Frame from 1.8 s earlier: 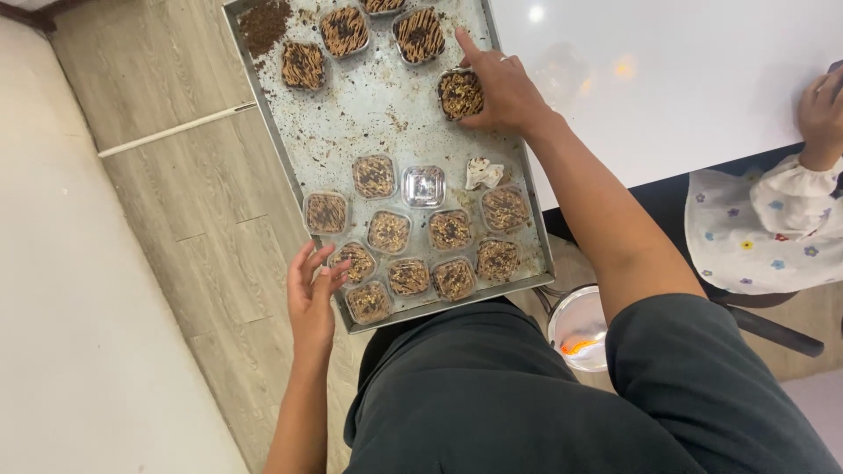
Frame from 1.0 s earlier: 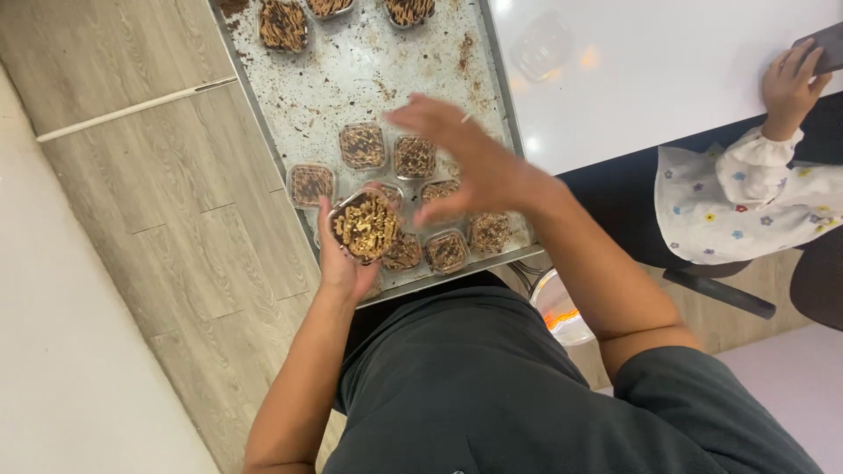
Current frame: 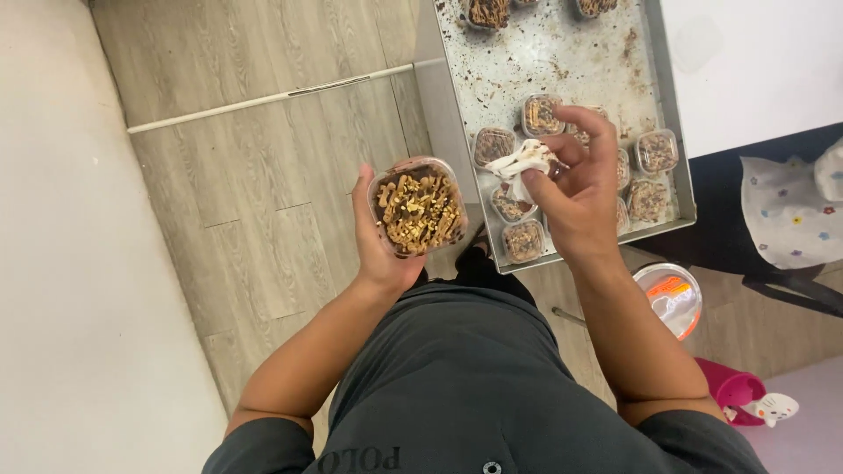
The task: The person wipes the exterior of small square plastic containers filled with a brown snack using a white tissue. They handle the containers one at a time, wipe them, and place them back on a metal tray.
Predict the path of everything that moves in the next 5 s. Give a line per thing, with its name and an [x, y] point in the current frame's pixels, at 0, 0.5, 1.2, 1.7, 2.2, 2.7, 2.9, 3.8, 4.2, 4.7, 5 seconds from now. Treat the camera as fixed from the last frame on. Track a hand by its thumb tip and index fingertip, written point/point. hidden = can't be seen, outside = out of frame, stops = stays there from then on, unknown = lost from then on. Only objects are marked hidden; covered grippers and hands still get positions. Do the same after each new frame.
square plastic container of nut-topped brown snack: [419, 208] [416, 217] [433, 200] [427, 195] [416, 166] [421, 169] [421, 170] [420, 181] [485, 186] [598, 164] [581, 170]
crumpled white tissue: [520, 163] [516, 203] [511, 226] [496, 219] [545, 220] [530, 226] [533, 221] [524, 228] [582, 227] [678, 190] [675, 170]
left hand: [359, 172]/[417, 161] [362, 180]/[413, 167] [377, 169]/[420, 156] [372, 169]/[410, 152] [359, 152]/[390, 130] [369, 151]/[396, 135] [369, 152]/[398, 138] [384, 158]/[407, 135] [464, 159]/[481, 147] [584, 139]/[595, 133] [567, 147]/[577, 146]
right hand: [524, 169]/[566, 112] [495, 208]/[514, 186] [497, 222]/[509, 225] [491, 220]/[496, 220] [533, 203]/[544, 182] [551, 218]/[522, 173] [540, 244]/[532, 169] [529, 230]/[535, 207] [588, 224]/[585, 207] [678, 181]/[667, 174] [675, 160]/[661, 155]

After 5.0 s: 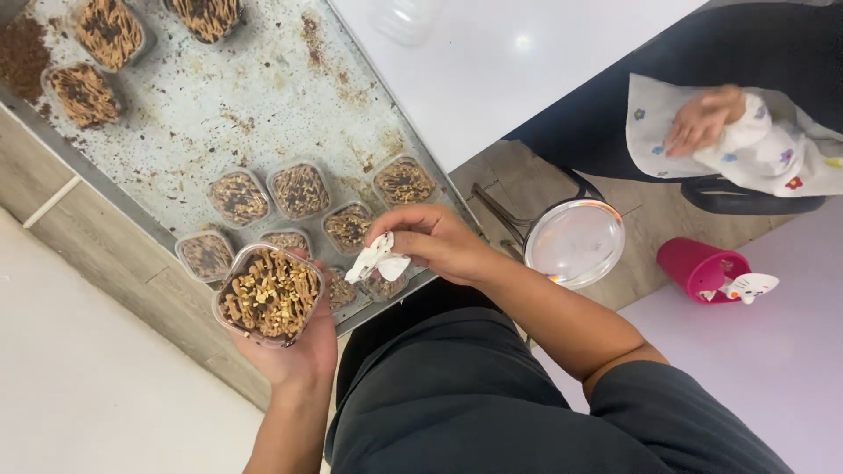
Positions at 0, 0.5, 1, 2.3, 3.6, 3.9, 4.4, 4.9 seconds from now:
square plastic container of nut-topped brown snack: [269, 295] [286, 294] [265, 304] [26, 471] outside outside outside outside
crumpled white tissue: [378, 259] [383, 249] [394, 248] outside outside outside outside outside
left hand: [220, 295]/[267, 254] [234, 292]/[281, 256] [220, 303]/[269, 269] outside outside outside outside outside
right hand: [384, 237]/[369, 232] [388, 231]/[370, 228] [404, 223]/[371, 226] outside outside outside outside outside

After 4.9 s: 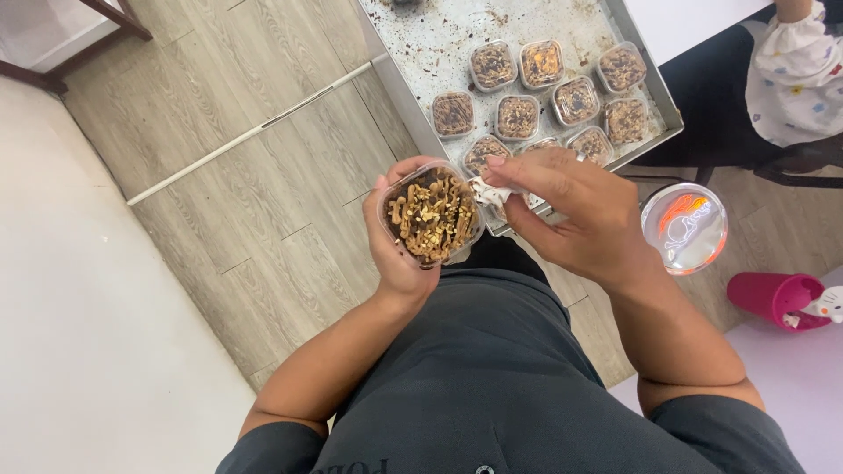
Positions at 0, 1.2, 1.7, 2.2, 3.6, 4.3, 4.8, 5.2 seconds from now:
square plastic container of nut-topped brown snack: [431, 213] [407, 179] [418, 177] [419, 177] [443, 177] [448, 168] [433, 155] [437, 170]
crumpled white tissue: [491, 192] [498, 196] [496, 178] [483, 199] [521, 199] [524, 197] [563, 182] [513, 197]
left hand: [378, 184]/[435, 167] [346, 174]/[383, 147] [358, 174]/[392, 145] [353, 180]/[383, 142] [469, 239]/[423, 133] [484, 226]/[417, 121] [488, 210]/[404, 118] [487, 225]/[408, 124]
right hand: [506, 187]/[497, 169] [506, 199]/[511, 166] [501, 188]/[529, 166] [487, 209]/[521, 189] [525, 210]/[577, 174] [526, 208]/[568, 183] [560, 180]/[607, 126] [515, 204]/[563, 174]

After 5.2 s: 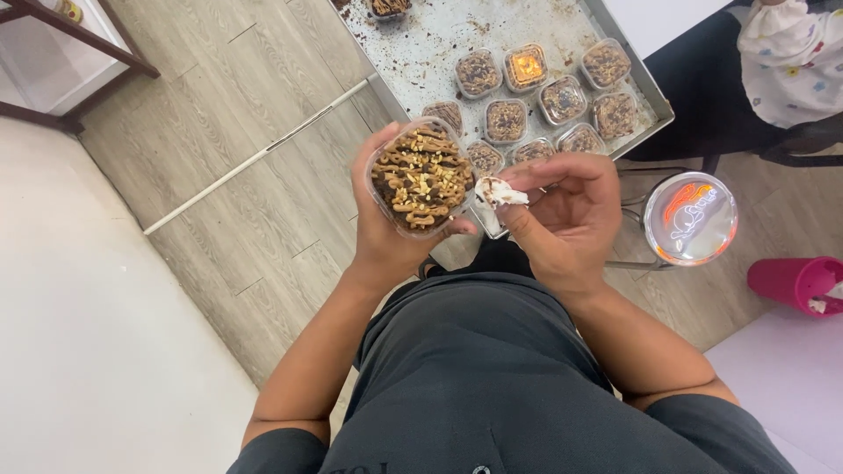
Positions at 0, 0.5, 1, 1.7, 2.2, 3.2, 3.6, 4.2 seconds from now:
square plastic container of nut-topped brown snack: [421, 176] [419, 192] [419, 192] [434, 193] [418, 185] [390, 163] [372, 188] [463, 132]
crumpled white tissue: [498, 196] [504, 199] [483, 212] [500, 189] [480, 219] [583, 164] [655, 75] [549, 45]
left hand: [475, 226]/[389, 135] [449, 226]/[385, 136] [462, 203]/[383, 146] [476, 208]/[396, 153] [457, 195]/[374, 148] [430, 178]/[356, 136] [418, 201]/[340, 166] [504, 139]/[436, 114]
right hand: [500, 203]/[544, 170] [501, 202]/[550, 180] [486, 222]/[533, 195] [505, 196]/[555, 175] [479, 220]/[524, 215] [599, 164]/[681, 178] [654, 83]/[680, 64] outside

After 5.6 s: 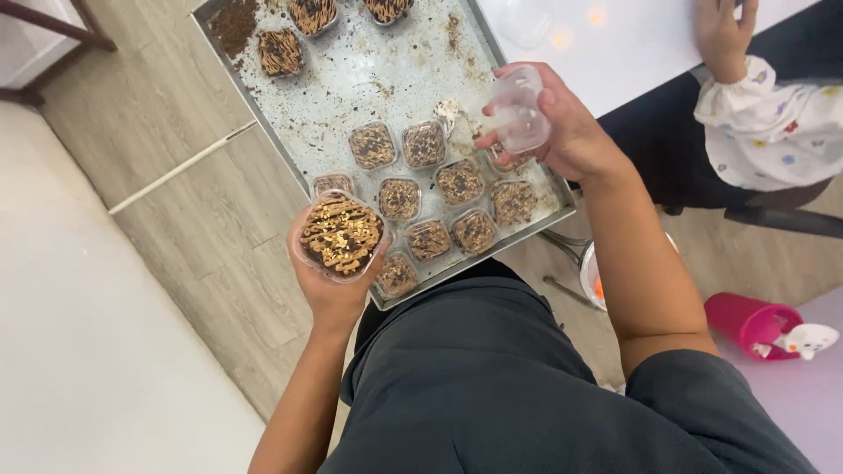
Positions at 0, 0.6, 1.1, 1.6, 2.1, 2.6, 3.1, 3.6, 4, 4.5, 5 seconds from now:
square plastic container of nut-topped brown snack: [341, 236] [246, 335] [220, 341] [291, 297] [369, 263] [363, 262] [373, 248] [366, 254] [351, 268] [326, 288] [271, 339]
clear square plastic lid: [519, 108] [455, 237] [510, 218] [566, 106] [582, 35] [577, 45] [591, 39] [585, 56] [573, 57] [478, 152] [251, 321]
left hand: [385, 247]/[313, 211] [291, 357]/[228, 308] [264, 359]/[198, 316] [339, 309]/[264, 272] [415, 271]/[340, 243] [409, 262]/[330, 246] [421, 251]/[340, 230] [413, 257]/[334, 237] [397, 271]/[318, 253] [373, 297]/[297, 264] [307, 352]/[238, 311]
right hand: [546, 95]/[501, 77] [450, 253]/[460, 201] [517, 238]/[537, 189] [577, 94]/[585, 76] [572, 15]/[574, 9] [574, 7]/[581, 13] [591, 5]/[578, 17] outside/[606, 21] [557, 68]/[555, 30] [476, 171]/[449, 108] [237, 334]/[221, 294]

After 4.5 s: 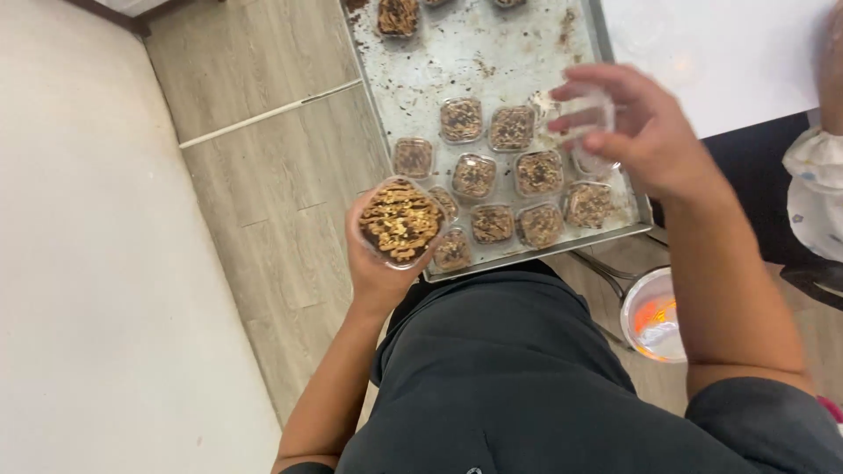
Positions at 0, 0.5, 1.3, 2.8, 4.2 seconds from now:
square plastic container of nut-topped brown snack: [399, 222] [338, 257] [285, 258] [365, 261] [498, 80]
clear square plastic lid: [584, 121] [334, 226] [297, 248] [372, 256] [498, 78]
left hand: [439, 245]/[379, 192] [366, 279]/[316, 221] [330, 272]/[285, 223] [346, 313]/[330, 213] [409, 212]/[415, 195]
right hand: [582, 135]/[565, 73] [326, 227]/[312, 195] [249, 288]/[235, 199] [391, 208]/[373, 213] [510, 37]/[508, 59]

